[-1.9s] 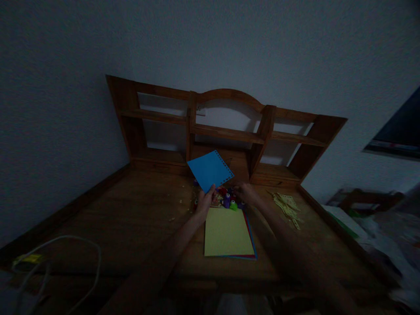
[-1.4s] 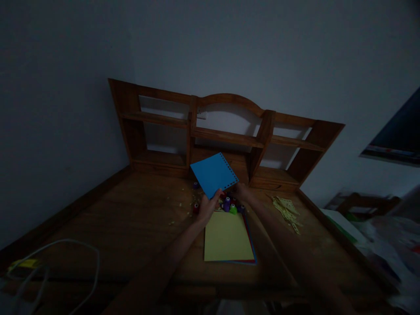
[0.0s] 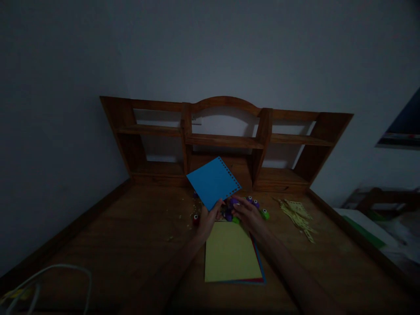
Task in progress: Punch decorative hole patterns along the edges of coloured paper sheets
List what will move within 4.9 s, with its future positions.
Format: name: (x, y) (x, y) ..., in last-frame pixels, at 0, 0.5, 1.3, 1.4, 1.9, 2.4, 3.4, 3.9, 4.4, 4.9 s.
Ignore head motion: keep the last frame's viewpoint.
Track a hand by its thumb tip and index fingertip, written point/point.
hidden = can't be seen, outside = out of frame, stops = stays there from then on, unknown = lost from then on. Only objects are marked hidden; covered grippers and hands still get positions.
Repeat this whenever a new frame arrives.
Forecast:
blue paper sheet with punched edges: (214, 182) (214, 182) (211, 181) (211, 181) (211, 181) (218, 182) (222, 183) (227, 186) stops
purple craft punch: (234, 202) (226, 221) (230, 224) (230, 223) (235, 208) (230, 208) (234, 206) stops
left hand: (221, 200)/(220, 205) (222, 201)/(219, 206) (219, 199)/(217, 207) (219, 199)/(217, 208) (220, 199)/(219, 205) (224, 203)/(222, 202) (226, 205)/(224, 202) (228, 207)/(227, 210) (228, 208)/(227, 215) (228, 209)/(225, 221)
right hand: (236, 205)/(234, 197) (233, 209)/(236, 207) (232, 228)/(225, 222) (233, 228)/(227, 222) (232, 210)/(229, 201) (231, 212)/(229, 202) (233, 211)/(236, 204) (233, 209)/(234, 209) (233, 210)/(234, 208) (234, 210)/(237, 214)

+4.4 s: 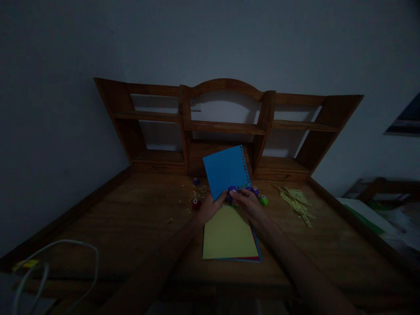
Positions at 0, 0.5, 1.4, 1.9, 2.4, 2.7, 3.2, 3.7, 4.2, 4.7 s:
blue paper sheet with punched edges: (226, 171) (227, 170) (226, 172) (226, 169) (228, 169) (231, 172) (233, 174) (235, 176) (232, 173) (225, 171)

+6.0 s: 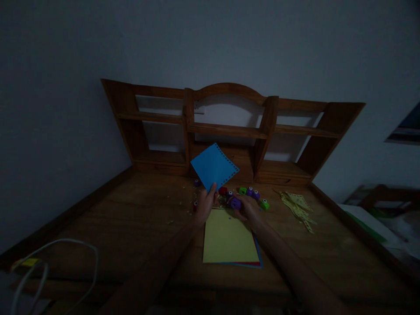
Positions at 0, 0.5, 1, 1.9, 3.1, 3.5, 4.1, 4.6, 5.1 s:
blue paper sheet with punched edges: (214, 167) (197, 170) (202, 169) (202, 168) hidden (203, 170) stops
purple craft punch: (235, 203) (234, 206) (229, 214) (229, 208) (231, 198) (227, 202) (231, 198) (238, 193) (241, 195)
left hand: (217, 183)/(217, 194) (216, 185)/(216, 184) stops
right hand: (236, 193)/(232, 203) (233, 196)/(235, 208) (226, 206)/(228, 213) (226, 210)/(226, 207) (231, 197)/(229, 201) (228, 199)/(223, 200) (232, 196)/(228, 198) (241, 191)/(236, 192) (243, 191)/(242, 194)

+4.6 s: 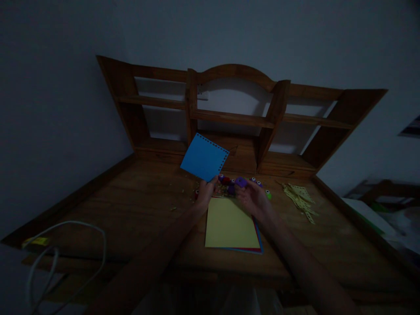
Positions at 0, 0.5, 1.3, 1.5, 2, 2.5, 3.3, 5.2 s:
purple craft punch: (241, 183) (244, 184) (226, 194) stops
green craft punch: (268, 194) (268, 194) (268, 194) (268, 194) (268, 194) (268, 194) hidden (242, 182)
right hand: (245, 180)/(239, 182) (247, 181)/(246, 183) (229, 198)/(225, 191) (230, 198)/(226, 191) (231, 196)/(225, 190) (239, 187)/(235, 184) (260, 196)/(260, 193) (240, 183)/(240, 177)

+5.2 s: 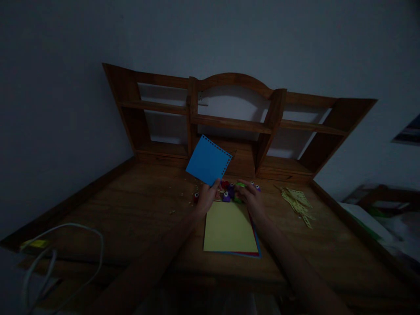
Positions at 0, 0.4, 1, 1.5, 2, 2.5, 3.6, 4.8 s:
blue paper sheet with punched edges: (209, 161) (208, 161) (215, 162) (224, 164) (217, 160) (218, 162) (221, 165) (221, 166)
left hand: (220, 180)/(220, 185) (220, 179)/(219, 187) (222, 181)/(220, 185) (220, 180)/(221, 185) (220, 180)/(220, 188) (224, 181)/(223, 191) (228, 186)/(224, 193) (229, 187)/(224, 193)
right hand: (239, 187)/(239, 181) (236, 187)/(237, 183) (234, 190)/(236, 187) (233, 191)/(234, 188) stops

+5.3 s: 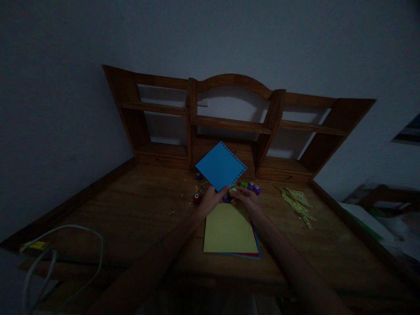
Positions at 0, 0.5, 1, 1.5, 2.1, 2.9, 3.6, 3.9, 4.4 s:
blue paper sheet with punched edges: (221, 166) (220, 166) (220, 166) (219, 166) (219, 166) (220, 163) (226, 164) (229, 166) (235, 172)

